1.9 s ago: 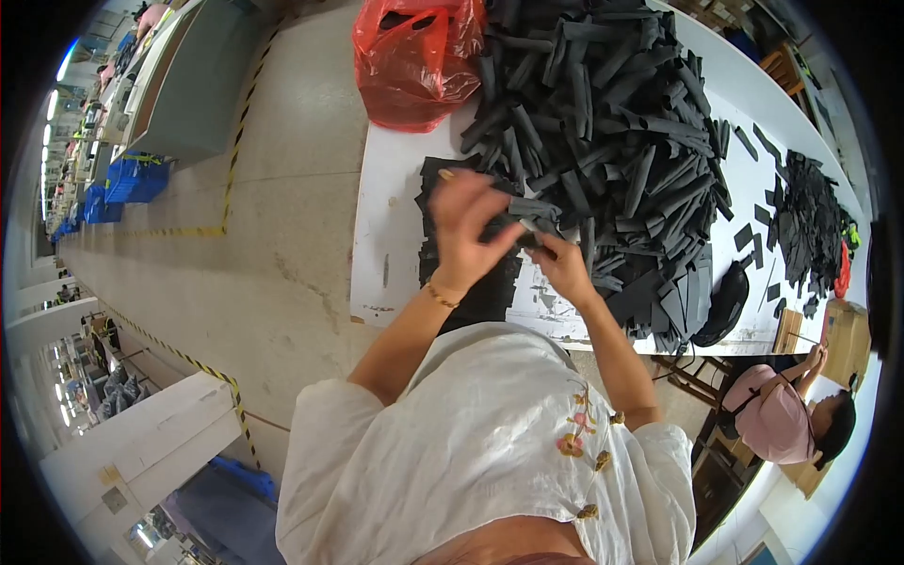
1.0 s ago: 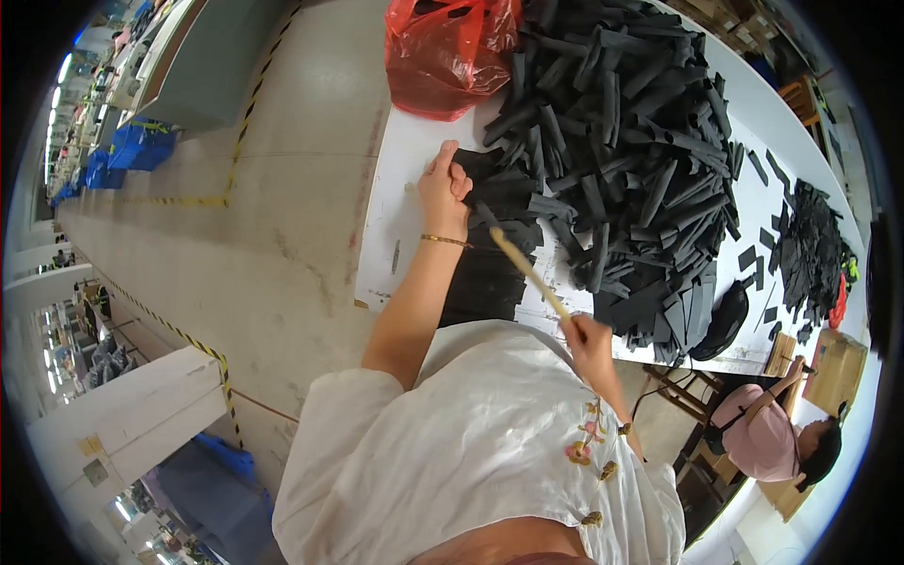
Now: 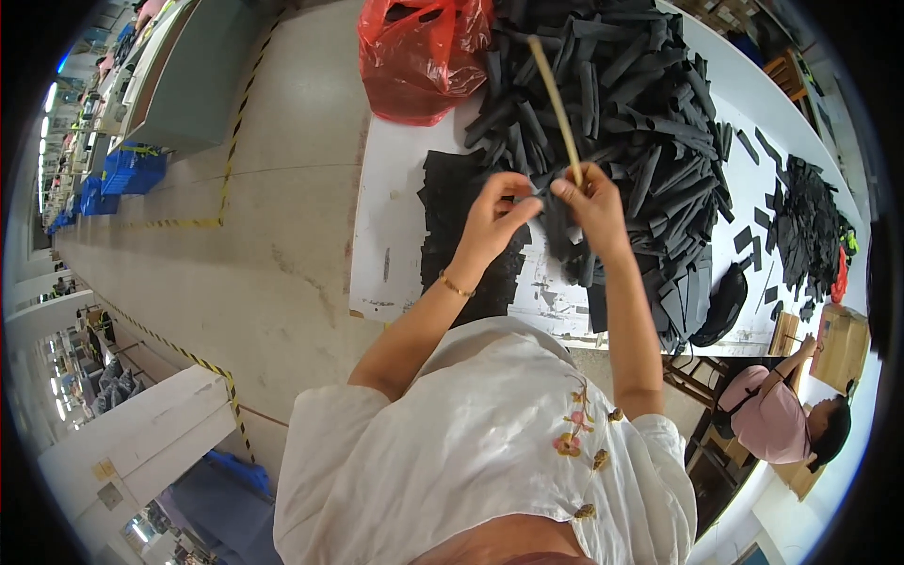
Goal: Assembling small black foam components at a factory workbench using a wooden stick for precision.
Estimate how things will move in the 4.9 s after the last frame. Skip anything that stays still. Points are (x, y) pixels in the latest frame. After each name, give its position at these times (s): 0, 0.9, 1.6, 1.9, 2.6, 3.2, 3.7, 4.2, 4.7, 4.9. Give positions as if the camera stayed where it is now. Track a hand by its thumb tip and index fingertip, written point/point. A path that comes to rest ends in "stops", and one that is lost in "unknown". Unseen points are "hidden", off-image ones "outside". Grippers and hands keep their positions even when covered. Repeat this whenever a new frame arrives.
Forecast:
flat wooden stick: (558, 109) (601, 141) (554, 204) (520, 200) (505, 264) (530, 143) (533, 149) (622, 111) (573, 146) (534, 150)
black foam sleeve: (554, 212) (557, 234) hidden hidden hidden hidden hidden hidden hidden hidden
black foam sleeve: hidden (492, 181) (487, 179) (526, 201) (463, 221) (500, 207) (527, 207) (563, 205) (519, 204) (518, 205)
left hand: (533, 201)/(526, 187) (495, 195)/(485, 188) (479, 183)/(479, 177) (527, 201)/(524, 183) (432, 167)/(443, 168) (455, 175)/(468, 180) (528, 211)/(533, 221) (527, 300)/(521, 319) (500, 184)/(509, 191) (517, 184)/(523, 196)
right hand: (555, 179)/(562, 178) (626, 192)/(634, 191) (604, 227)/(604, 220) (547, 227)/(547, 216) (540, 308)/(543, 304) (526, 211)/(523, 203) (529, 214)/(533, 218) (588, 164)/(577, 177) (536, 211)/(535, 215) (522, 221)/(522, 224)

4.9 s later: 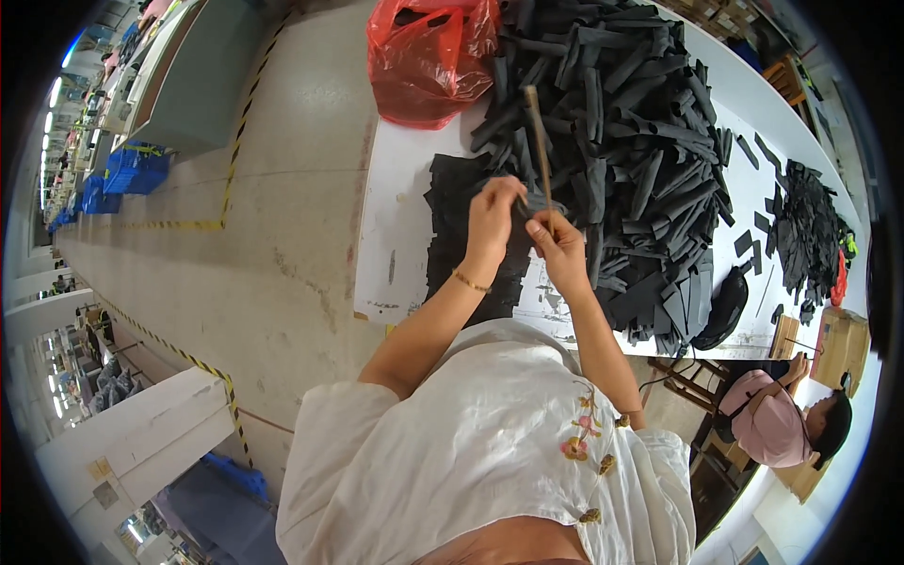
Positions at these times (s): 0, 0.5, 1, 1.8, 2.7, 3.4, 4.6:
flat wooden stick: (541, 153) (637, 107) (570, 191) (484, 209) (510, 164) (566, 92) (583, 170)
black foam sleeve: (525, 206) (579, 180) hidden hidden hidden hidden hidden
black foam sleeve: hidden hidden (501, 183) (488, 217) (508, 212) (556, 189) hidden
left hand: (524, 185)/(530, 197) (547, 296)/(547, 302) (499, 190)/(496, 187) (476, 188)/(477, 177) (474, 182)/(485, 184) (506, 222)/(503, 221) (508, 200)/(498, 193)
right hand: (529, 222)/(529, 226) (595, 160)/(602, 163) (616, 227)/(616, 218) (525, 245)/(521, 229) (512, 224)/(518, 219) (571, 156)/(574, 169) (623, 213)/(626, 208)

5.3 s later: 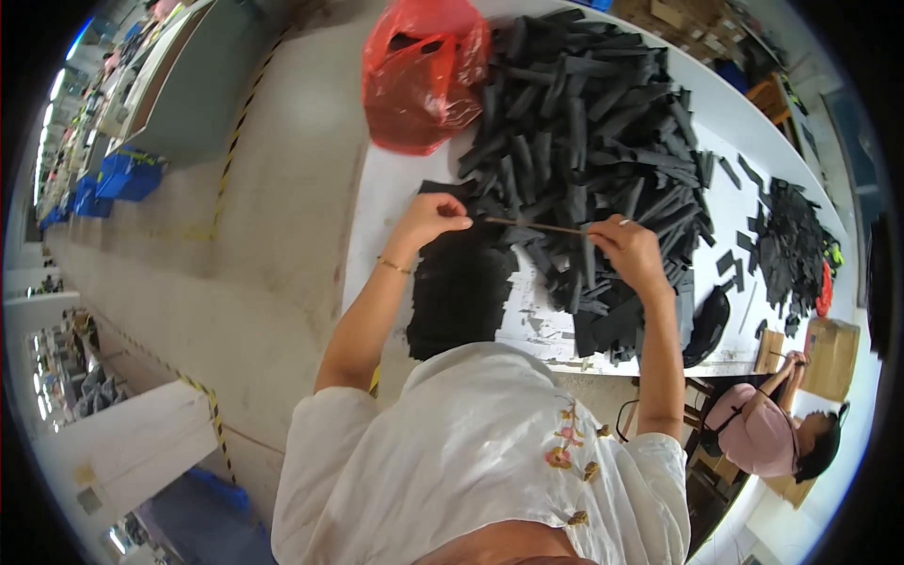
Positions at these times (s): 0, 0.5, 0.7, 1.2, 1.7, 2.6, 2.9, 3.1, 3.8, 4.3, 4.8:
flat wooden stick: (534, 226) (465, 229) (465, 215) (489, 303) (543, 181) (618, 159) (573, 141) (539, 163) (601, 179) (555, 231) (504, 216)
black foam sleeve: (475, 219) (473, 237) (479, 234) (437, 244) (511, 237) (546, 236) (545, 240) (515, 258) hidden hidden hidden
black foam sleeve: hidden hidden hidden hidden hidden hidden hidden hidden (487, 217) (492, 206) (508, 224)
left hand: (467, 222)/(461, 217) (457, 218)/(465, 202) (469, 211)/(481, 214) (391, 170)/(405, 181) (497, 217)/(500, 219) (526, 268)/(522, 288) (503, 235)/(501, 228) (509, 229)/(512, 230) (484, 231)/(477, 227) (479, 205)/(476, 203) (506, 223)/(494, 198)
right hand: (597, 237)/(597, 229) (507, 274)/(500, 260) (497, 263)/(496, 255) (520, 341)/(525, 349) (525, 240)/(522, 244) (578, 202)/(572, 217) (554, 209)/(556, 216) (525, 224)/(522, 236) (615, 232)/(619, 227) (598, 264)/(597, 255) (534, 255)/(530, 240)

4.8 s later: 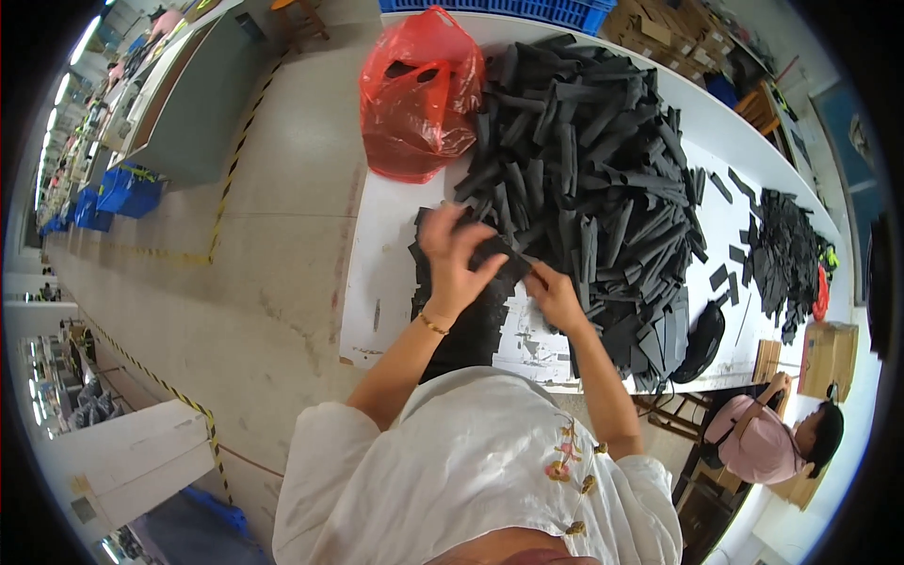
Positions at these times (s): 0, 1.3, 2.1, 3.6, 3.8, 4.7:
flat wooden stick: (497, 243) (481, 232) (558, 196) (542, 259) (535, 262) (487, 327)
black foam sleeve: (501, 251) (502, 282) (529, 273) hidden hidden hidden
black foam sleeve: hidden hidden hidden (475, 239) (472, 244) (447, 286)
left hand: (499, 251)/(487, 227) (511, 297)/(513, 299) (526, 255)/(524, 249) (471, 241)/(472, 233) (471, 243)/(474, 236) (419, 217)/(427, 222)
right hand: (527, 280)/(523, 266) (504, 280)/(515, 280) (527, 267)/(539, 258) (594, 280)/(588, 269) (587, 283)/(581, 271) (522, 367)/(526, 366)

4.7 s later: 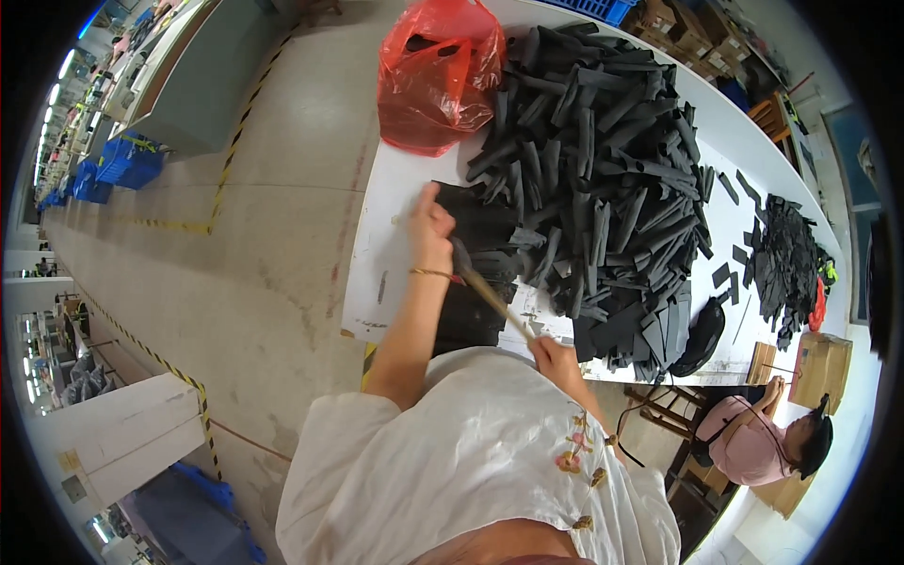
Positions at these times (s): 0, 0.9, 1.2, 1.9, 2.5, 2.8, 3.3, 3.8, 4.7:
flat wooden stick: (497, 302) (580, 161) (591, 124) (565, 219) (565, 233) (545, 241) (480, 222) (541, 275) (548, 259)
black foam sleeve: (460, 257) (548, 251) (544, 232) hidden hidden hidden hidden hidden hidden
black foam sleeve: hidden hidden hidden (492, 233) (487, 220) (499, 231) (501, 250) (520, 198) (464, 143)
left hand: (438, 185)/(445, 192) (539, 272)/(540, 291) (529, 276)/(531, 302) (492, 240)/(494, 228) (470, 224)/(466, 217) (483, 226)/(482, 219) (490, 221)/(498, 219) (433, 169)/(438, 180) (460, 152)/(448, 151)
right hand: (530, 345)/(533, 345) (568, 221)/(571, 233) (575, 183)/(577, 195) (604, 254)/(602, 245) (614, 262)/(614, 255) (595, 260)/(594, 250) (511, 273)/(514, 276) (536, 327)/(549, 315) (544, 299)/(543, 303)

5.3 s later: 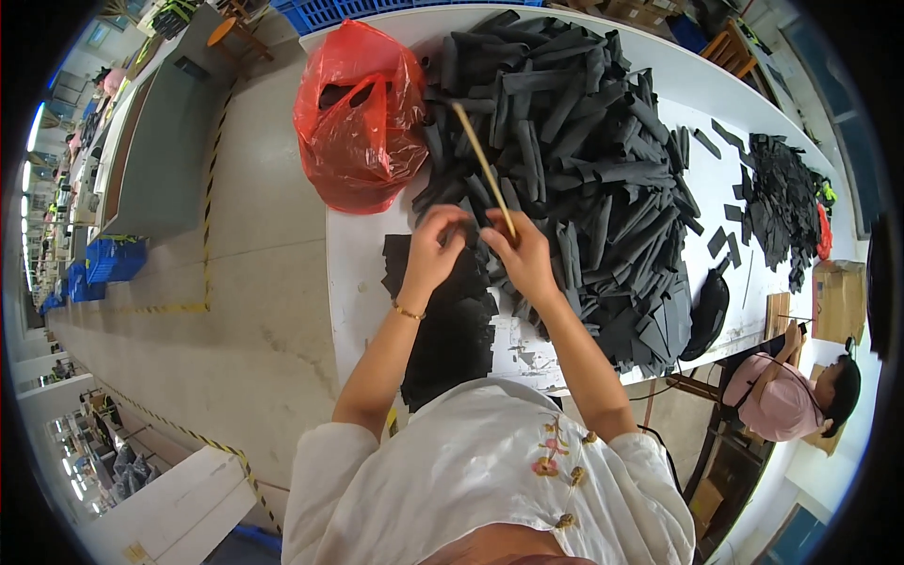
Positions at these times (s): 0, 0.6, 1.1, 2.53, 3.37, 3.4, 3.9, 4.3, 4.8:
flat wooden stick: (484, 167) (544, 135) (556, 146) (534, 263) (439, 279) (440, 275) (490, 304) (462, 223) (535, 56)
black foam sleeve: (472, 229) (494, 286) (527, 291) hidden hidden hidden hidden hidden hidden
black foam sleeve: hidden hidden hidden (460, 254) (464, 299) (468, 299) (434, 293) (480, 283) (512, 151)
left hand: (463, 230)/(461, 218) (486, 330)/(491, 353) (523, 327)/(535, 327) (460, 253)/(456, 247) (446, 273)/(447, 266) (454, 273)/(463, 274) (371, 247)/(378, 263) (479, 283)/(483, 267) (482, 320)/(493, 327)
right hand: (487, 230)/(492, 221) (512, 216)/(520, 219) (538, 229)/(547, 229) (584, 280)/(582, 272) (489, 309)/(488, 303) (485, 309)/(485, 305) (511, 342)/(517, 336) (484, 277)/(488, 279) (517, 108)/(528, 111)

